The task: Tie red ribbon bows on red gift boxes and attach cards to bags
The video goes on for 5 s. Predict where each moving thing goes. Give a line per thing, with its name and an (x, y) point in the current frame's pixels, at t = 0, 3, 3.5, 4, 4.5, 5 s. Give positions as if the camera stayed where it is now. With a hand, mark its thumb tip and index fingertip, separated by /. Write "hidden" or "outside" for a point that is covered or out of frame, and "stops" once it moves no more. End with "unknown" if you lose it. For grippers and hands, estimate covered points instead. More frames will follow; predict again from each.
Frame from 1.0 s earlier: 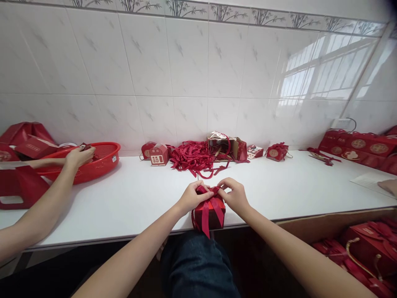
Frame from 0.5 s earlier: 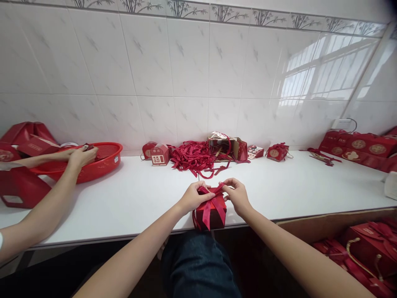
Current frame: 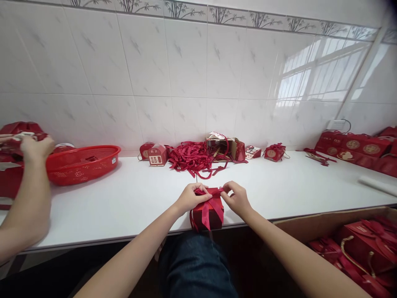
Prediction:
red hexagonal gift box with ribbon bow: (207, 210) (203, 208) (202, 208) (203, 207) (223, 194) (311, 159)
right hand: (223, 191)/(224, 193) (220, 195)/(219, 188) (219, 195)/(218, 187) (216, 208)/(213, 190) (208, 201)/(208, 187) (230, 195)/(235, 188)

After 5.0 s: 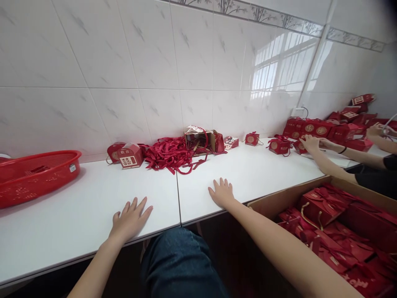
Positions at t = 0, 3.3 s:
small red house-shaped gift box: (131, 156) (151, 165)
right hand: (209, 188)/(214, 180) (206, 167)/(210, 165)

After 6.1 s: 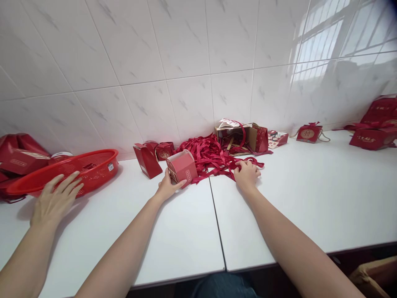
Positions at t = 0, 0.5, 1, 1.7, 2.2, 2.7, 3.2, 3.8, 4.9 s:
red satin ribbon strand: hidden hidden (213, 171) (195, 179) (182, 166) (184, 173) (204, 179) (200, 178) (200, 187)
right hand: (238, 168)/(235, 165) (221, 181)/(215, 171) (216, 175)/(215, 176) (202, 179)/(201, 181) (217, 176)/(215, 181) (211, 172)/(207, 186) (238, 164)/(226, 159) (229, 164)/(221, 164) (210, 172)/(211, 183)

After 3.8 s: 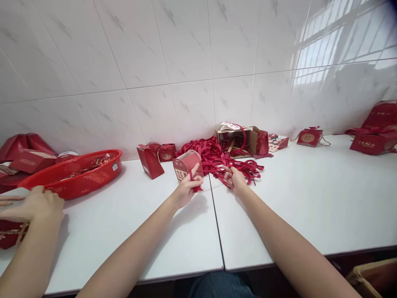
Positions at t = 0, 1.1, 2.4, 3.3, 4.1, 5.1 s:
red satin ribbon strand: (201, 180) (200, 188) (206, 187) (203, 190) (198, 188) (200, 183)
left hand: (205, 185)/(201, 165) (207, 188)/(212, 181) (208, 192)/(206, 195) (210, 195)/(201, 199) (199, 176)/(196, 190) (205, 184)/(204, 187)
right hand: (229, 166)/(222, 166) (210, 173)/(211, 184) (208, 182)/(210, 191) (211, 175)/(209, 187) (211, 177)/(211, 179) (211, 176)/(209, 178)

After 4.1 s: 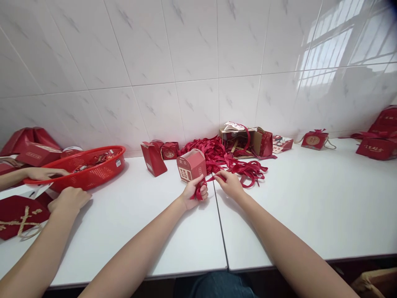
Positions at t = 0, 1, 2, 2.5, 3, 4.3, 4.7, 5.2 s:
left hand: (203, 175)/(200, 188) (208, 183)/(208, 186) (201, 175)/(210, 174) (201, 182)/(208, 173) (203, 177)/(207, 185) (210, 184)/(208, 188) (210, 180)/(209, 183) (212, 180)/(207, 189)
right hand: (215, 176)/(215, 178) (216, 175)/(214, 177) (209, 180)/(211, 185) (210, 181)/(212, 185) (220, 172)/(217, 175) (211, 178)/(212, 183) (216, 172)/(215, 177) (208, 177)/(207, 183)

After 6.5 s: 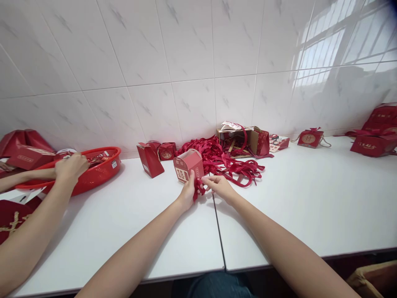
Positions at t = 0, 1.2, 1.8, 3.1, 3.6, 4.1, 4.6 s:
red satin ribbon strand: (198, 187) (203, 179) (208, 182) (196, 187) (197, 191) (199, 193) (200, 194)
left hand: (194, 170)/(202, 184) (210, 184)/(211, 174) (216, 191)/(214, 176) (199, 174)/(203, 180) (201, 174)/(207, 176) (203, 175)/(208, 179) (206, 178)/(210, 184)
right hand: (201, 178)/(200, 183) (205, 176)/(204, 178) (213, 171)/(214, 175) unknown

